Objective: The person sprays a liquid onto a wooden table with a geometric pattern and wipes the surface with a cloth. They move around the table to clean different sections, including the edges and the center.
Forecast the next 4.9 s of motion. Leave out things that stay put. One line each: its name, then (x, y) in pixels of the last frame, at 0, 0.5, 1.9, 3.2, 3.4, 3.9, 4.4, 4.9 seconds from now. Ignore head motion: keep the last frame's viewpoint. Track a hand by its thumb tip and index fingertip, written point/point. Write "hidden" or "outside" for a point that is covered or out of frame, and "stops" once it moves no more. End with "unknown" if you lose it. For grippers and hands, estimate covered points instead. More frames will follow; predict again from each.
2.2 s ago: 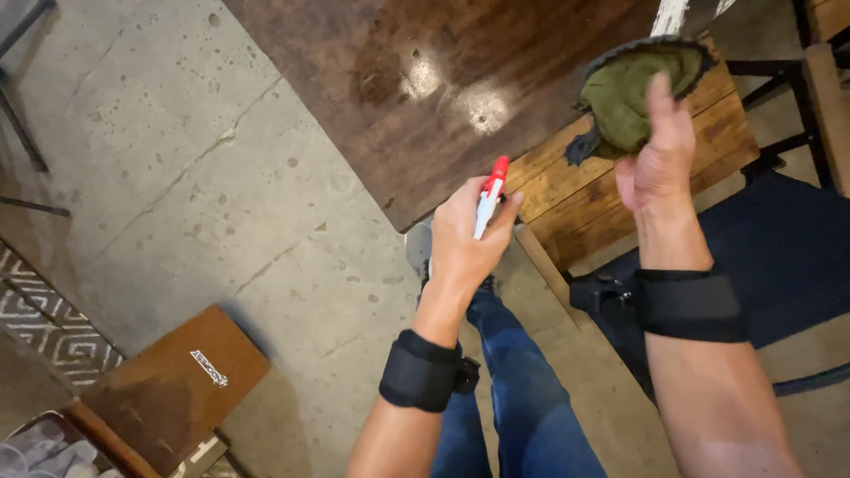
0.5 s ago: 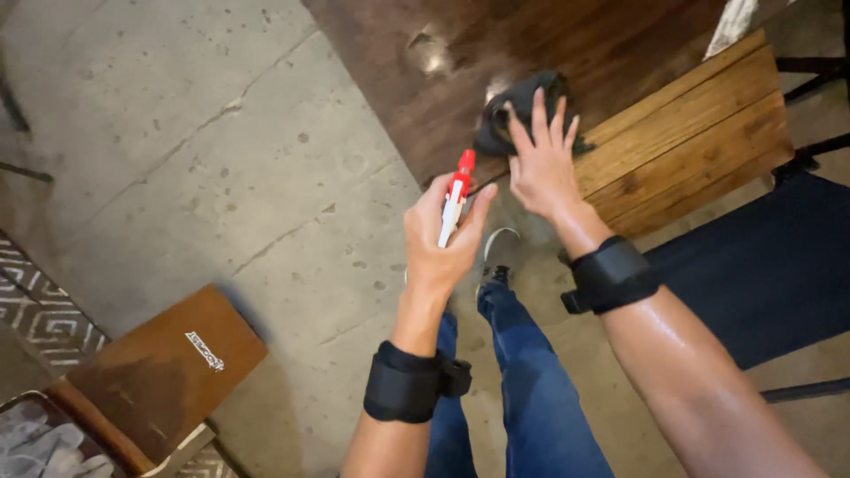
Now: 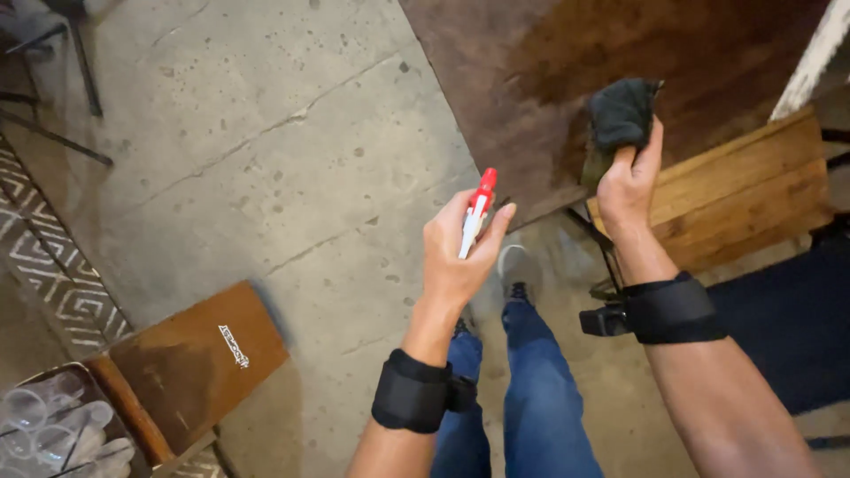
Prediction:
white spray bottle with red nozzle: (475, 219) (452, 145) (478, 244) (472, 318) (445, 379) outside hidden hidden
olive green and black cloth: (619, 122) (550, 42) (495, 165) (482, 255) (501, 285) outside hidden hidden
left hand: (511, 205)/(489, 200) (478, 130)/(461, 132) (506, 231)/(489, 224) (500, 302)/(488, 299) (481, 363)/(467, 357) outside unknown
right hand: (625, 132)/(634, 104) (528, 66)/(530, 17) (489, 195)/(472, 168) (499, 252)/(485, 231) (534, 271)/(515, 249) outside outside/(379, 436) unknown

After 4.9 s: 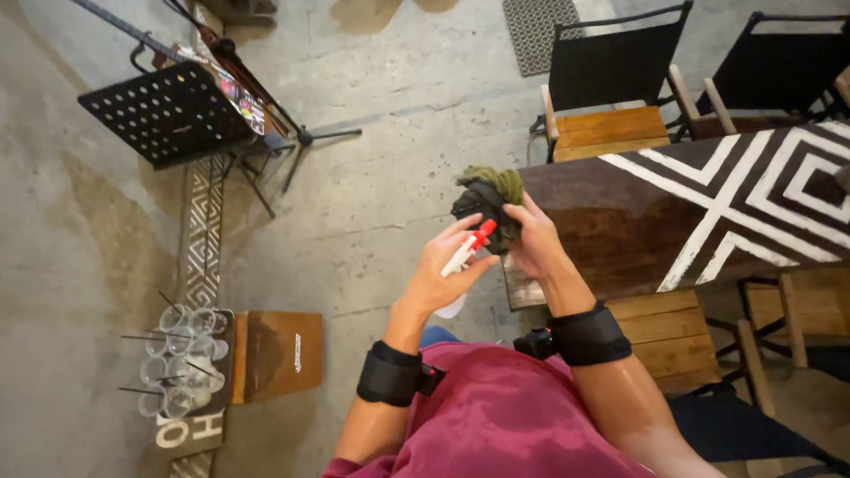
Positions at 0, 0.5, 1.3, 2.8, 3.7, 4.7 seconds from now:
white spray bottle with red nozzle: (462, 255) (386, 185) (399, 103) (529, 83) (563, 156) (551, 132)
olive green and black cloth: (487, 203) (469, 178) (511, 114) (546, 163) (581, 213) (592, 155)
left hand: (492, 263)/(483, 242) (409, 186)/(405, 165) (420, 107)/(420, 99) (538, 92)/(541, 87) (570, 164)/(562, 158) (561, 140)/(560, 136)
right hand: (506, 206)/(495, 185) (491, 159)/(484, 147) (514, 111)/(521, 99) (548, 163)/(560, 166) (578, 211)/(591, 215) (568, 159)/(588, 148)

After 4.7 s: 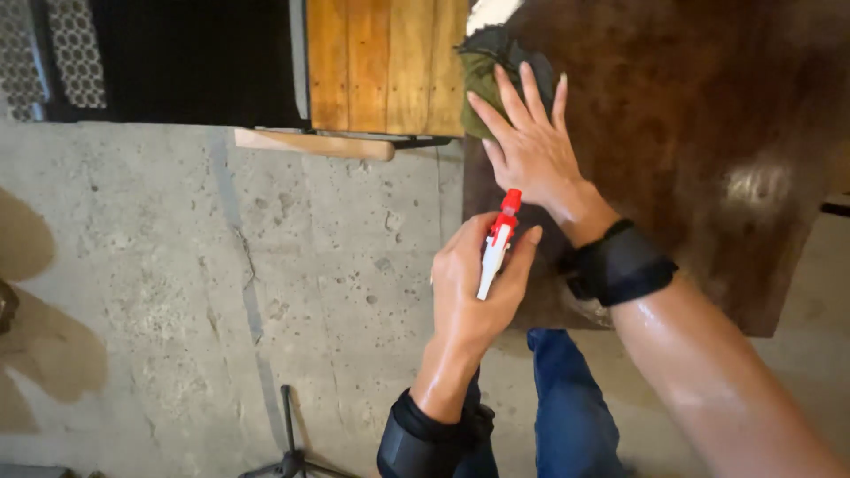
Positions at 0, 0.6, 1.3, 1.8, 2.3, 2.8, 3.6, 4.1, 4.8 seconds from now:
white spray bottle with red nozzle: (495, 250) (518, 259) (485, 284) (480, 307) (502, 336) (488, 358) (527, 363) (465, 381) (455, 395)
olive green and black cloth: (502, 80) (494, 104) (529, 103) (550, 139) (641, 138) (506, 203) (692, 256) (570, 206) (622, 249)
left hand: (538, 231)/(511, 221) (558, 241)/(532, 234) (523, 268)/(499, 260) (518, 292)/(493, 282) (539, 321)/(515, 314) (522, 344)/(498, 332) (560, 364)/(535, 353) (497, 376)/(477, 365) (484, 388)/(467, 376)
right hand: (489, 141)/(478, 86) (506, 150)/(486, 108) (507, 166)/(511, 114) (541, 192)/(545, 146) (596, 176)/(618, 138) (547, 229)/(522, 201) (681, 268)/(717, 242) (548, 224)/(573, 191) (594, 275)/(619, 244)

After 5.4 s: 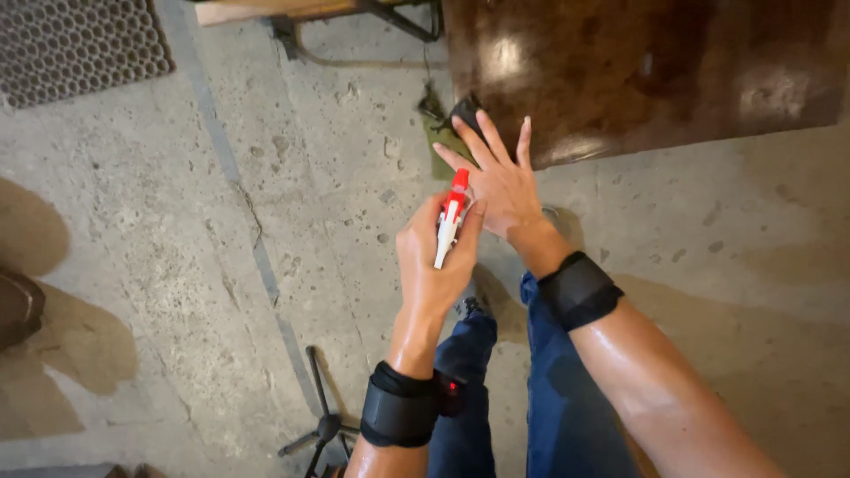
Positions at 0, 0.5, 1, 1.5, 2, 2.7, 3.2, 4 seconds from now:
white spray bottle with red nozzle: (450, 223) (458, 226) (359, 372) outside hidden hidden hidden hidden
olive green and black cloth: (452, 130) (616, 86) (438, 208) (526, 304) hidden hidden hidden hidden
left hand: (480, 204)/(462, 199) (496, 210)/(476, 203) (391, 343)/(374, 338) outside unknown
right hand: (459, 183)/(442, 139) (579, 133)/(607, 92) (465, 218)/(438, 194) (524, 315)/(504, 276) unknown

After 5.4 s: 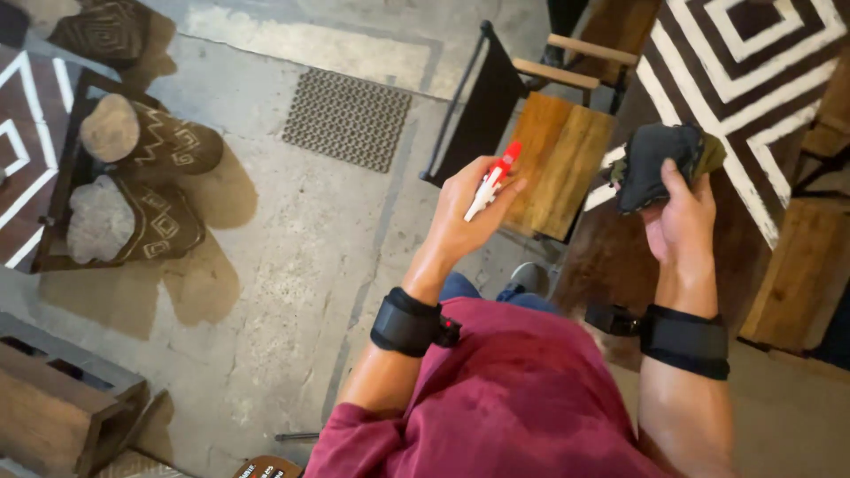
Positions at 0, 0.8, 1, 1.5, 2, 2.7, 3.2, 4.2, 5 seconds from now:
white spray bottle with red nozzle: (487, 189) (588, 166) (613, 175) (618, 187) (626, 180) (631, 132) (607, 129) (609, 147) (641, 190)
olive green and black cloth: (664, 162) (687, 237) (675, 229) (662, 219) (688, 204) (642, 155) (677, 140) (659, 159) (714, 210)
left hand: (522, 183)/(506, 168) (607, 172)/(599, 160) (628, 179)/(621, 169) (632, 192)/(620, 184) (640, 185)/(627, 177) (647, 135)/(639, 129) (624, 131)/(613, 130) (626, 148)/(615, 147) (655, 194)/(645, 186)
right hand: (667, 164)/(676, 139) (695, 239)/(708, 240) (679, 232)/(696, 234) (659, 218)/(678, 214) (671, 208)/(702, 211) (607, 172)/(622, 143) (653, 148)/(681, 131) (631, 170)/(653, 146) (702, 215)/(720, 204)

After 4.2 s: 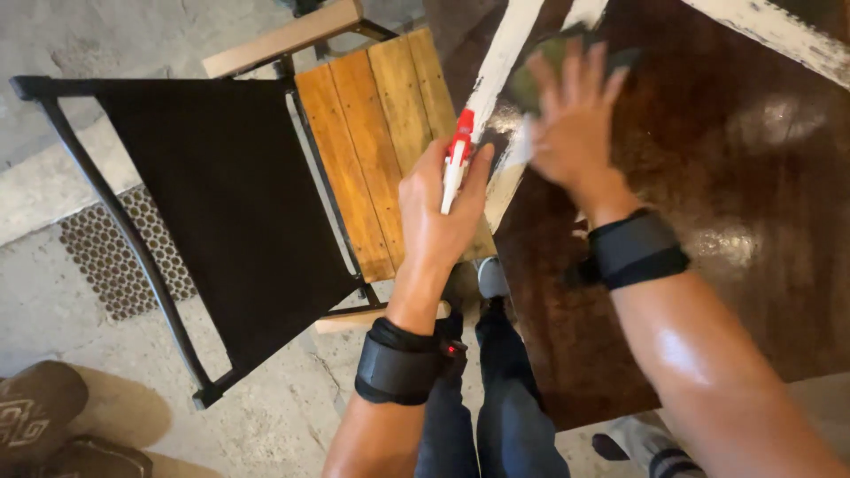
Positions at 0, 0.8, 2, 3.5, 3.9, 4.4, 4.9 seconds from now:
white spray bottle with red nozzle: (456, 166) (575, 215) (459, 285) (434, 415) outside outside hidden
olive green and black cloth: (564, 69) (733, 120) (566, 126) (489, 279) (404, 375) outside hidden
left hand: (489, 150)/(468, 156) (610, 211)/(577, 198) (493, 273)/(472, 270) (474, 404)/(449, 385) outside unknown
right hand: (530, 118)/(540, 53) (714, 141)/(739, 100) (545, 170)/(548, 109) (495, 308)/(479, 276) (419, 398)/(419, 334) outside unknown

